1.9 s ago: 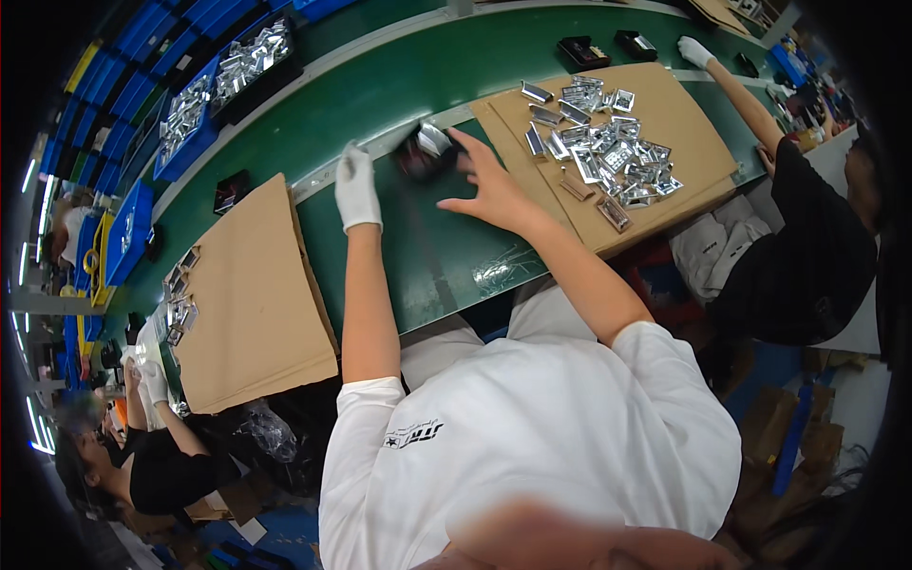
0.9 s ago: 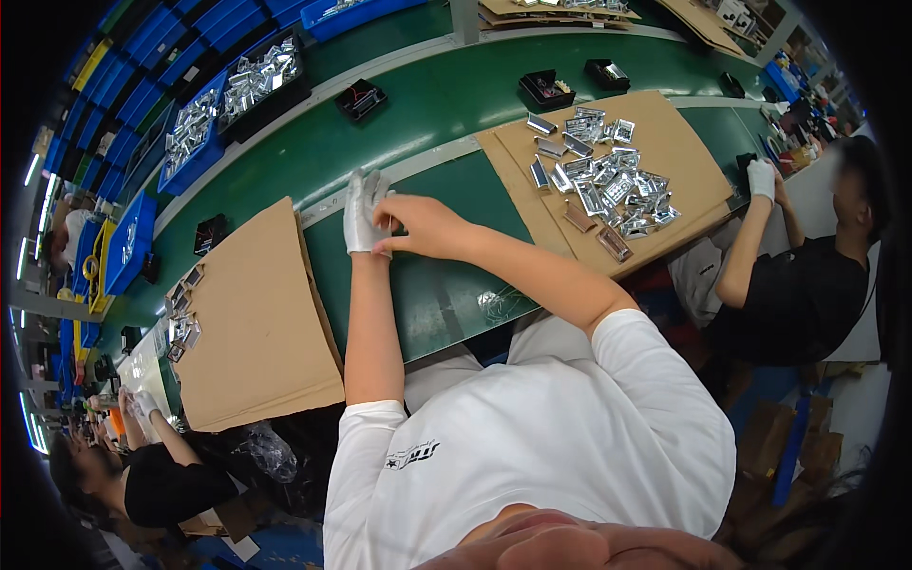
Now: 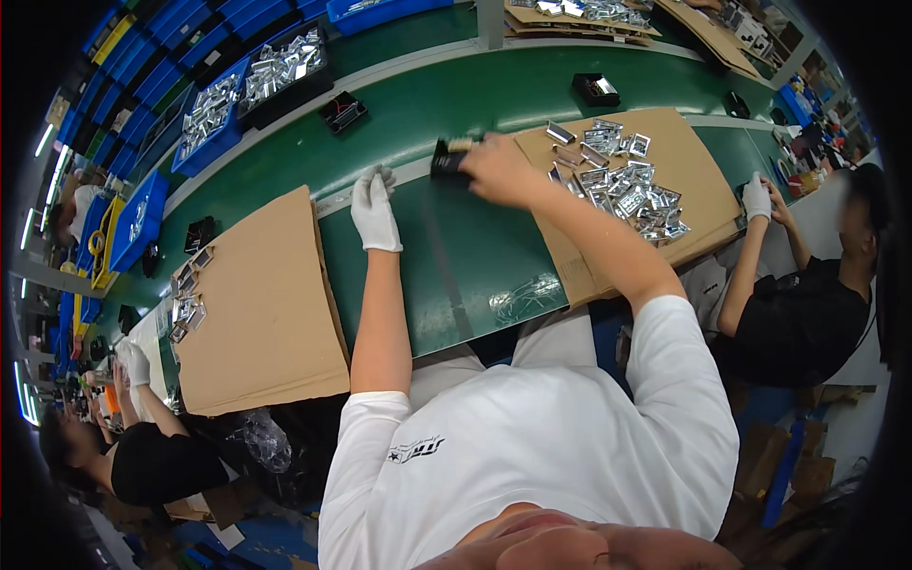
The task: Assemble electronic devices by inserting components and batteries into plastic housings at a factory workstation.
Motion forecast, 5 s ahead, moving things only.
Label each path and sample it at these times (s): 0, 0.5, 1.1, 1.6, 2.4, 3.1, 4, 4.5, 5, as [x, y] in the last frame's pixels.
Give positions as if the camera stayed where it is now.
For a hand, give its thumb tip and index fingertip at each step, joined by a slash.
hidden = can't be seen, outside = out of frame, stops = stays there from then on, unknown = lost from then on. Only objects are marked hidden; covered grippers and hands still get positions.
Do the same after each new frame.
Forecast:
black plastic housing: [453, 160] [455, 251] [461, 255] stops
green circuit board: hidden [453, 221] [449, 239] [449, 238] [448, 230] [457, 239] [465, 237] [470, 241] [458, 244]
left hand: [383, 177]/[381, 165] [439, 217]/[439, 216] [434, 232]/[453, 221] [430, 239]/[447, 226] [439, 229]/[445, 219] [463, 260]/[452, 225] [214, 302]/[211, 285] [188, 327]/[183, 326] [383, 258]/[368, 228]
right hand: [481, 180]/[472, 165] [470, 279]/[458, 263] [467, 234]/[455, 216] [467, 239]/[461, 229] [462, 231]/[460, 221] [471, 238]/[468, 227] [481, 242]/[478, 231] [484, 244]/[481, 231] [478, 247]/[483, 242]

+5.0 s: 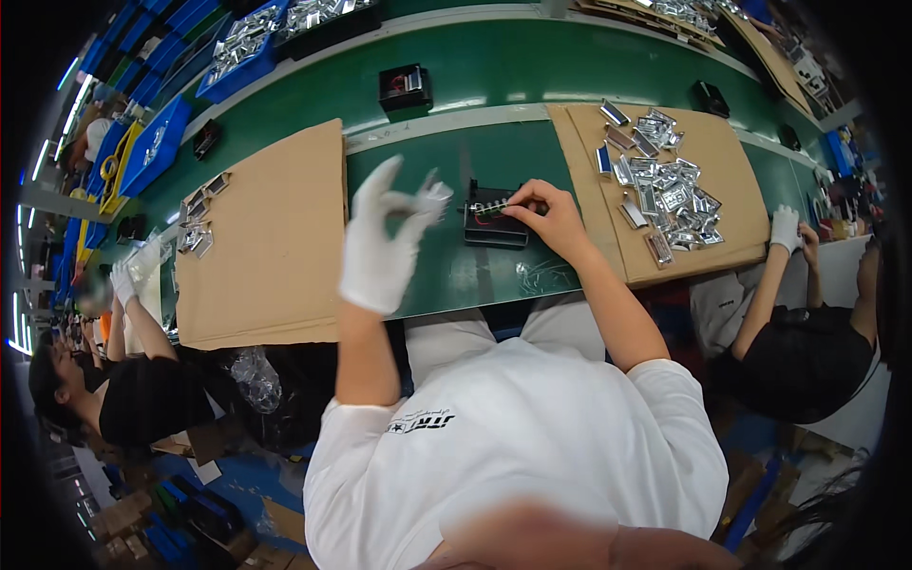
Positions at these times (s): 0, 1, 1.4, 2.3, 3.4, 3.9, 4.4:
black plastic housing: [496, 219] [496, 219] [496, 219] [498, 220] [502, 221] [493, 213] [434, 47]
chrome reflector: [433, 197] [496, 186] [492, 181] [493, 188] [494, 193] [490, 191] [441, 40]
left hand: [412, 209]/[400, 175] [483, 202]/[494, 171] [479, 195]/[489, 167] [478, 195]/[493, 172] [482, 201]/[481, 187] [460, 152]/[452, 137] [464, 156]/[461, 144]
right hand: [510, 213]/[515, 208] [510, 211]/[525, 173] [508, 241]/[522, 161] [508, 240]/[511, 174] [508, 239]/[511, 181] [515, 235]/[504, 175] [502, 93]/[502, 77]

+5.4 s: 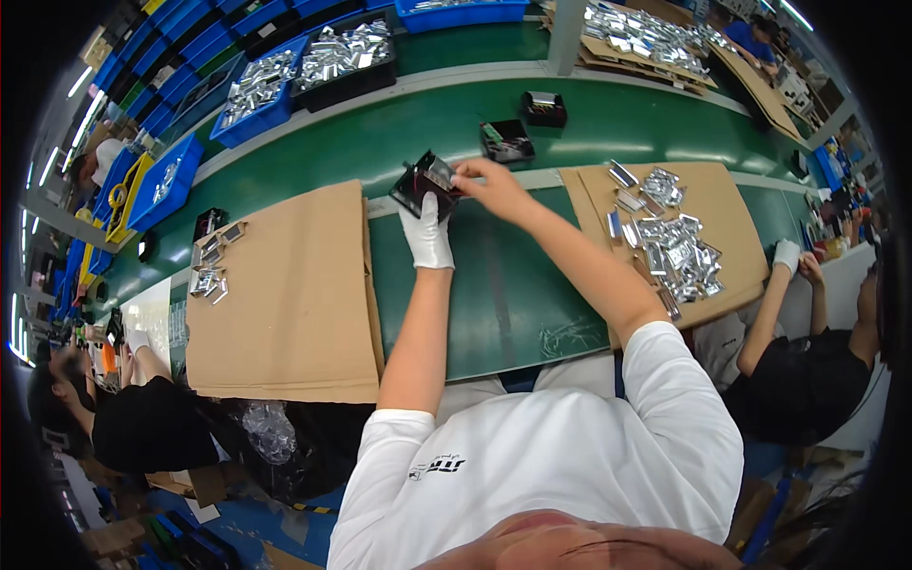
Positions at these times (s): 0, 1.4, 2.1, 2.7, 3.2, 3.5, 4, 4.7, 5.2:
black plastic housing: [425, 187] [542, 282] [548, 287] [551, 286] [554, 286] [557, 290] [581, 293] [579, 305] [589, 336]
black plastic housing: [506, 140] [438, 145] [508, 211] stops
chrome reflector: [436, 172] [537, 257] [535, 260] [538, 259] [538, 259] [538, 262] [558, 289] [558, 298] [569, 336]
left hand: [423, 194]/[406, 185] [452, 155]/[441, 160] [515, 264]/[520, 251] [519, 264]/[521, 253] [519, 261]/[518, 252] [518, 266]/[518, 248] [537, 308]/[515, 267] [544, 320]/[518, 277] [548, 349]/[527, 302]
right hand: [456, 177]/[458, 173] [559, 279]/[564, 239] [537, 303]/[546, 233] [539, 305]/[546, 234] [539, 305]/[545, 234] [541, 308]/[545, 237] [550, 324]/[568, 254] [544, 325]/[555, 276] [552, 349]/[565, 300]

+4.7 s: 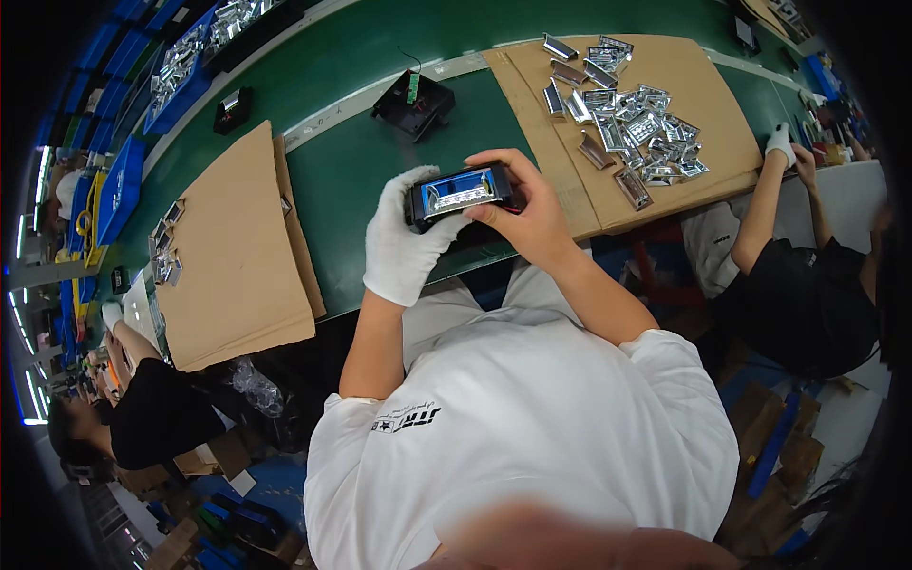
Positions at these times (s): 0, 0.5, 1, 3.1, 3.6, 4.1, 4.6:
black plastic housing: [459, 195] [464, 235] [372, 64] [149, 210] stops
chrome reflector: [459, 191] [458, 236] [349, 61] hidden hidden hidden hidden
green circuit board: [413, 88] [413, 88] hidden [433, 156] [450, 169] [455, 176] [463, 175]
left hand: [465, 219]/[426, 175] [467, 254]/[425, 202] [361, 74]/[357, 80] [426, 172]/[426, 157] [439, 179]/[431, 159] [174, 269]/[172, 266] [189, 232]/[181, 233]
right hand: [464, 225]/[469, 166] [471, 253]/[469, 192] [481, 171]/[486, 127] [458, 168]/[450, 148] [460, 178]/[462, 177] [469, 174]/[464, 171] [476, 176]/[473, 170]

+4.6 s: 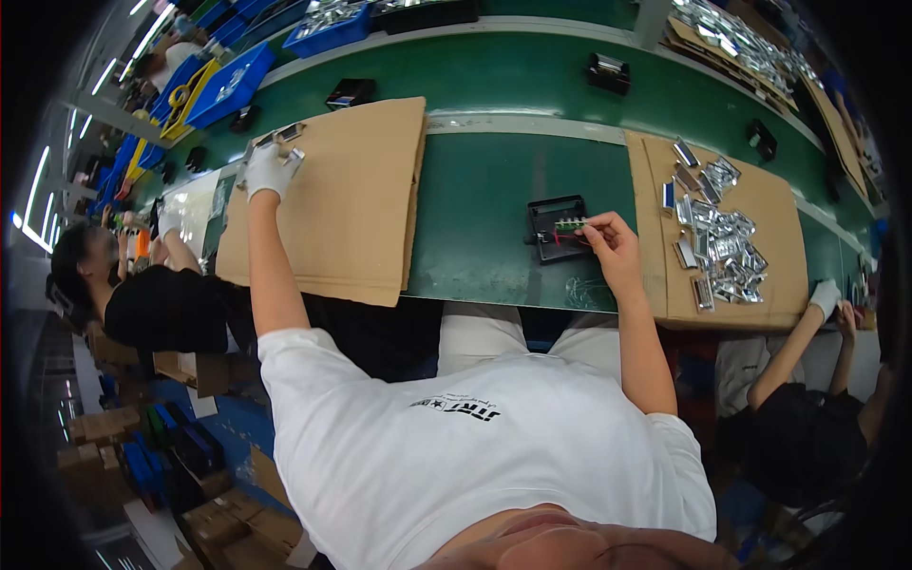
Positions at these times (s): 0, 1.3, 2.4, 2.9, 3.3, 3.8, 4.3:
chrome reflector: [289, 157] [550, 206] stops
left hand: [292, 157]/[283, 154] [535, 224]/[552, 193] [544, 219]/[557, 193] [547, 214]/[556, 193] [542, 216]/[546, 204] [550, 222]/[549, 208] [559, 209]/[546, 206]
right hand: [583, 230]/[582, 225] [575, 231]/[578, 231] [556, 263]/[585, 189] [558, 261]/[585, 191] [558, 259]/[565, 216] [561, 258]/[577, 206] [561, 259]/[579, 208]

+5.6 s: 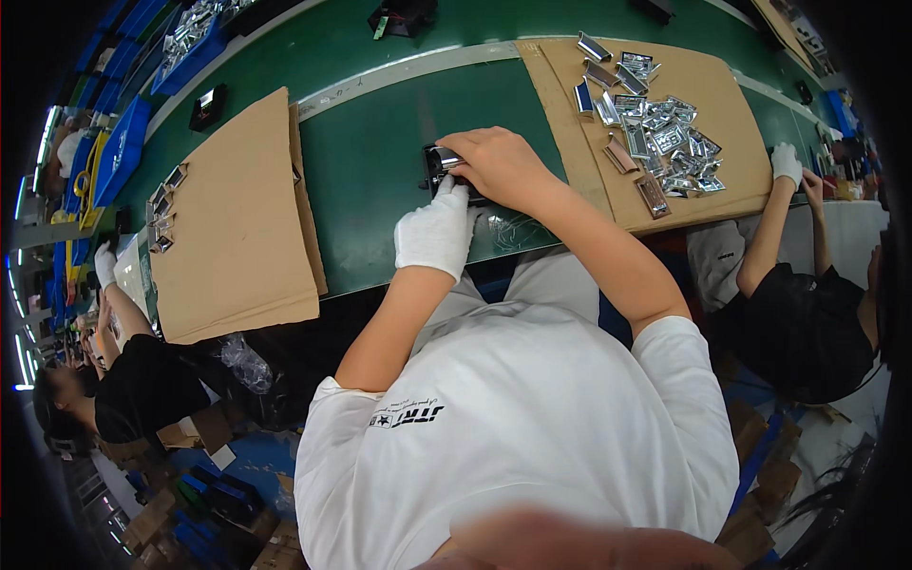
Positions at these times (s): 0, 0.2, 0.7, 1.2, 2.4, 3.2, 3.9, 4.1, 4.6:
black plastic housing: [449, 174] [443, 172] [435, 172] [440, 175] [262, 53] stops
black plastic housing: [403, 14] [403, 14] [403, 14] [403, 14] [432, 105] [461, 180] [474, 179] stops
chrome reflector: [447, 157] [447, 156] [446, 158] [452, 158] [302, 36] [302, 36] [302, 36] [302, 36] hidden
green circuit board: [380, 27] [380, 27] [380, 27] [380, 27] hidden hidden [460, 144] [465, 147] [469, 160]
left hand: [461, 212]/[453, 192] [459, 213]/[458, 192] [458, 211]/[466, 196] [456, 215]/[463, 200] [392, 117]/[401, 116] [440, 194]/[440, 197] [442, 169]/[441, 146] [449, 158]/[442, 137] [471, 194]/[450, 152]
right hand: [456, 167]/[443, 142] [457, 167]/[445, 142] [461, 170]/[444, 143] [460, 169]/[447, 142] [517, 145]/[505, 128] [461, 147]/[448, 133] [461, 154]/[465, 140] [470, 153]/[475, 145] [485, 168]/[490, 164]

